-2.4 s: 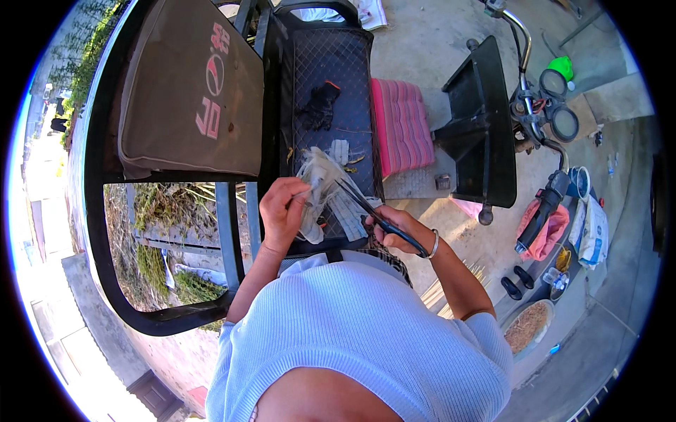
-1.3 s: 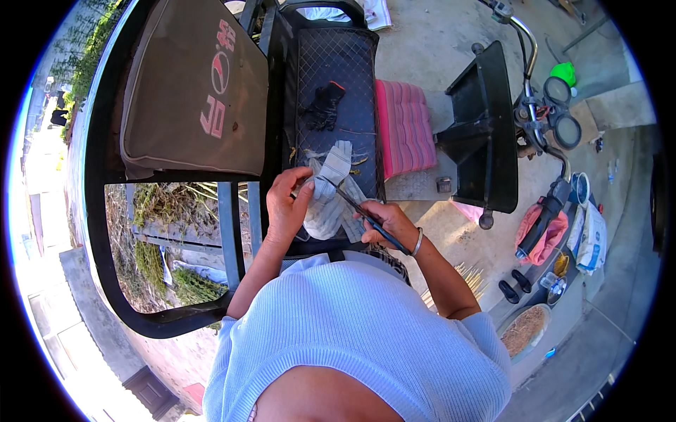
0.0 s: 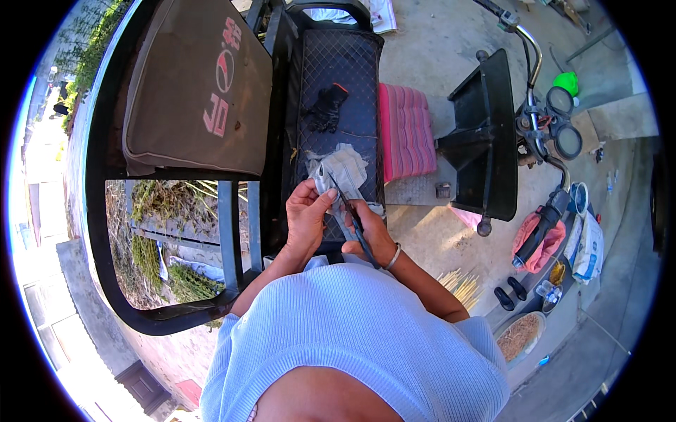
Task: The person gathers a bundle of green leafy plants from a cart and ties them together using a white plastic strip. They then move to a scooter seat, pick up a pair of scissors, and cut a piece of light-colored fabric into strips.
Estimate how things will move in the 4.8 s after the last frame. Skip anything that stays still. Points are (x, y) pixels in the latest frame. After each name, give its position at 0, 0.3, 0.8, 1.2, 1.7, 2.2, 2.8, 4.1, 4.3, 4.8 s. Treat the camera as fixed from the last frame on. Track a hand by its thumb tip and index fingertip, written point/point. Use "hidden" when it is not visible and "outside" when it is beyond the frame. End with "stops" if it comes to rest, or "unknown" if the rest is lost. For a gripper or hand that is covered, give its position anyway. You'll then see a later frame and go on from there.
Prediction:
black-handled scissors: (354, 219) (354, 216) (377, 207) (347, 173) (351, 162) (351, 162) (351, 162) hidden hidden hidden
light striped fabric piece: (338, 175) (338, 173) (305, 169) (305, 169) (325, 175) (342, 188) (358, 183) (342, 174) (343, 177) (335, 193)
left hand: (333, 192)/(329, 183) (330, 191)/(326, 180) (275, 176)/(275, 178) (283, 184)/(282, 181) (319, 188)/(319, 195) (311, 207)/(315, 211) (345, 193)/(349, 184) (343, 197)/(344, 194) (350, 200)/(342, 191) (318, 189)/(321, 189)
right hand: (342, 254)/(346, 207) (343, 245)/(347, 213) (365, 208)/(374, 192) (348, 183)/(352, 171) (337, 153)/(335, 170) (383, 145)/(381, 166) (372, 151)/(370, 169) (348, 153)/(348, 160) (345, 156)/(345, 159) (346, 151)/(345, 153)

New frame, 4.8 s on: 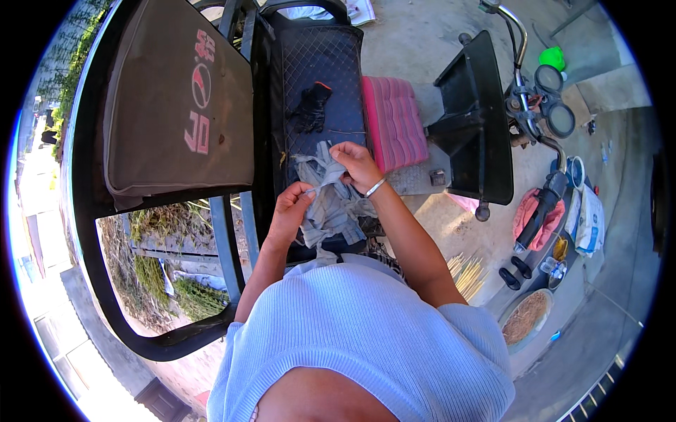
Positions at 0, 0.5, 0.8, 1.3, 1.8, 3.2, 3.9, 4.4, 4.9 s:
black-handled scissors: hidden (341, 171) (344, 173) (354, 170) (364, 228) (361, 228) (362, 233) (360, 231) (357, 230)
light striped fabric piece: (328, 195) (295, 198) (297, 190) (289, 188) (301, 191) (321, 208) stops
left hand: (310, 193)/(313, 193) (271, 188)/(275, 187) (267, 183)/(274, 181) (255, 187)/(259, 178) (283, 190)/(275, 181) (319, 217)/(320, 199) (326, 222)/(326, 207) (318, 213)/(317, 200) (327, 222)/(327, 205)
right hand: (335, 151)/(334, 154) (347, 186)/(351, 172) (353, 190)/(361, 171) (349, 185)/(357, 168) (371, 258)/(354, 220) (366, 263)/(356, 222) (357, 262)/(355, 230) (361, 268)/(351, 221) (362, 266)/(352, 227)

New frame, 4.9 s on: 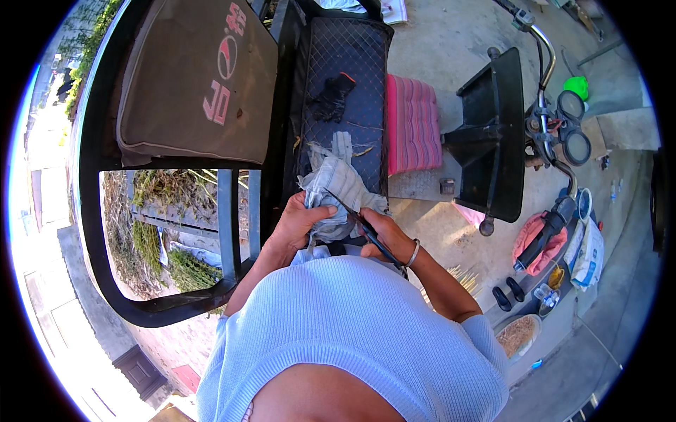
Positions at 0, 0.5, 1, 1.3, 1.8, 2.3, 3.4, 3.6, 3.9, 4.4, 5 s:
black-handled scissors: (362, 223) (359, 218) (366, 219) (376, 192) (352, 157) hidden (359, 165) (357, 162) (383, 171) (357, 216) (353, 218)
light striped fabric piece: (333, 193) (330, 192) (330, 193) (319, 187) (324, 191) (350, 184) (330, 203) (321, 199) (322, 200) (324, 198) (309, 192)
left hand: (333, 210)/(336, 194) (334, 203)/(336, 194) (331, 202)/(335, 193) (319, 197)/(321, 188) (329, 199)/(331, 194) (351, 232)/(352, 231) (313, 197)/(320, 199) (302, 195)/(310, 186) (301, 190)/(309, 181) (317, 192)/(317, 185) (320, 204)/(311, 195)
right hand: (363, 259)/(357, 219) (358, 255)/(356, 213) (366, 255)/(358, 211) (361, 197)/(372, 176) (351, 163)/(342, 171) (372, 127)/(377, 140) (370, 172)/(375, 165) (371, 173)/(372, 165) (379, 182)/(386, 164) (353, 233)/(345, 212) (350, 237)/(341, 214)

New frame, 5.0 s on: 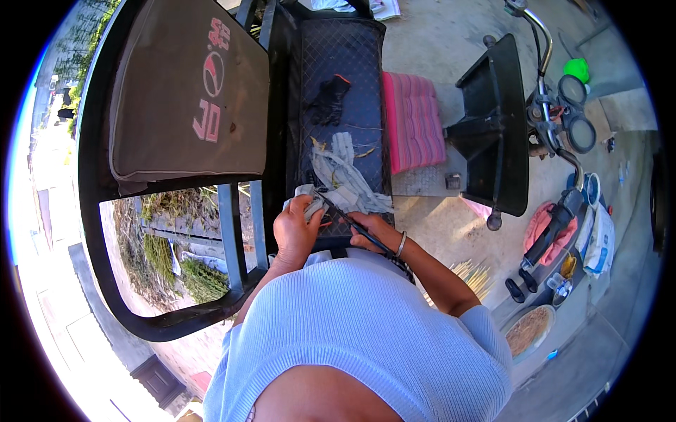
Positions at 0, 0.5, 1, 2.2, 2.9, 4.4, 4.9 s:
black-handled scissors: (354, 224) (356, 225) (366, 182) (340, 119) (315, 226) (220, 335) (187, 319)
light striped fabric piece: (308, 200) (313, 200) (295, 226) (263, 295) (268, 321) (214, 347) (195, 339)
thin light fabric strip: hidden hidden hidden hidden hidden (219, 341) (192, 325)
left hand: (321, 212)/(310, 203) (321, 212)/(321, 204) (270, 223)/(275, 221) (216, 326)/(229, 321) (221, 346)/(227, 345) (197, 343)/(198, 336) (193, 335)/(195, 334)
right hand: (351, 243)/(343, 219) (353, 245)/(345, 223) (351, 184)/(364, 173) (336, 130)/(340, 114) (321, 230)/(312, 220) (220, 346)/(214, 335) (186, 327)/(178, 316)

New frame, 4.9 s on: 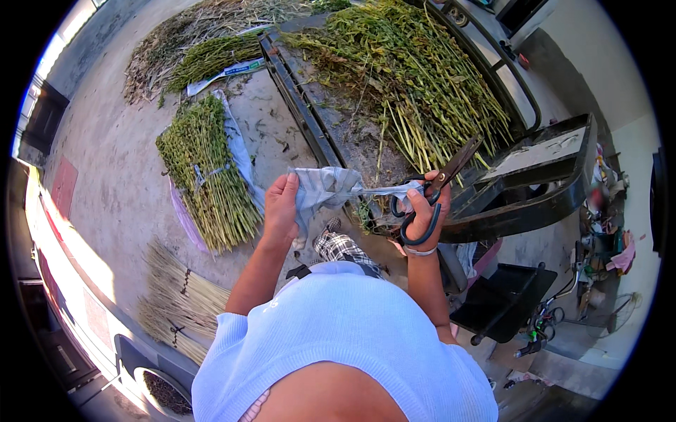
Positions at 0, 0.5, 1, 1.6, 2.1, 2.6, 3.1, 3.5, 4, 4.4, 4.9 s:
black-handled scissors: (431, 192) (429, 108) (409, 130) (369, 246) (394, 142) (422, 110) (431, 130) (430, 139) (423, 141) (430, 141) (382, 184)
light striped fabric piece: (322, 190) (326, 105) (315, 41) (392, 67) (399, 75) (401, 83) (398, 122) (398, 124) (398, 114) (401, 112) (372, 150)
thin light fabric strip: (395, 192) (396, 106) (396, 127) hidden hidden hidden hidden hidden hidden hidden hidden
left hand: (293, 175)/(302, 179) (288, 98)/(292, 108) (302, 32)/(311, 33) (382, 54)/(388, 58) (391, 55)/(401, 65) (398, 41)/(412, 60) (393, 102)/(398, 109) (390, 109)/(391, 112) (390, 99)/(390, 107) (387, 99)/(393, 99) (349, 146)/(353, 147)
right hand: (414, 191)/(426, 176) (418, 105)/(425, 98) (402, 130)/(409, 123) (359, 239)/(378, 245) (386, 128)/(400, 139) (409, 104)/(418, 105) (419, 122)/(425, 122) (421, 130)/(425, 135) (413, 135)/(420, 136) (420, 135)/(430, 136) (377, 178)/(387, 177)

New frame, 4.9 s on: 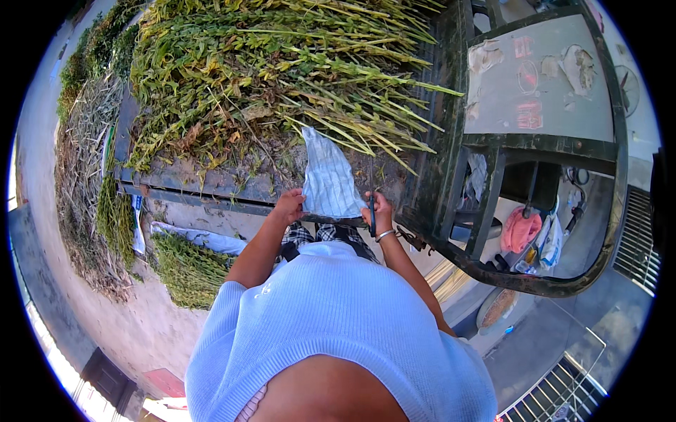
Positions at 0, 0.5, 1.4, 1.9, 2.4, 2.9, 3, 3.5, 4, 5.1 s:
black-handled scissors: (372, 209) (362, 223) (351, 227) (356, 231) (353, 234) (360, 264) (359, 263) (357, 255) (361, 252) (365, 266)
left hand: (306, 196)/(309, 192) (320, 213)/(316, 214) (331, 222)/(336, 228) (335, 225)/(335, 224) (336, 227)/(335, 227) (337, 225)/(334, 225) (337, 225)/(334, 225) (343, 220)/(344, 221) (346, 225)/(349, 227) (345, 220)/(344, 222)
right hand: (363, 209)/(368, 194) (352, 225)/(357, 210) (339, 228)/(348, 220) (344, 229)/(353, 221) (344, 232)/(352, 221) (362, 269)/(354, 262) (368, 268)/(352, 264) (374, 260)/(348, 256) (378, 251)/(350, 248) (356, 275)/(360, 262)

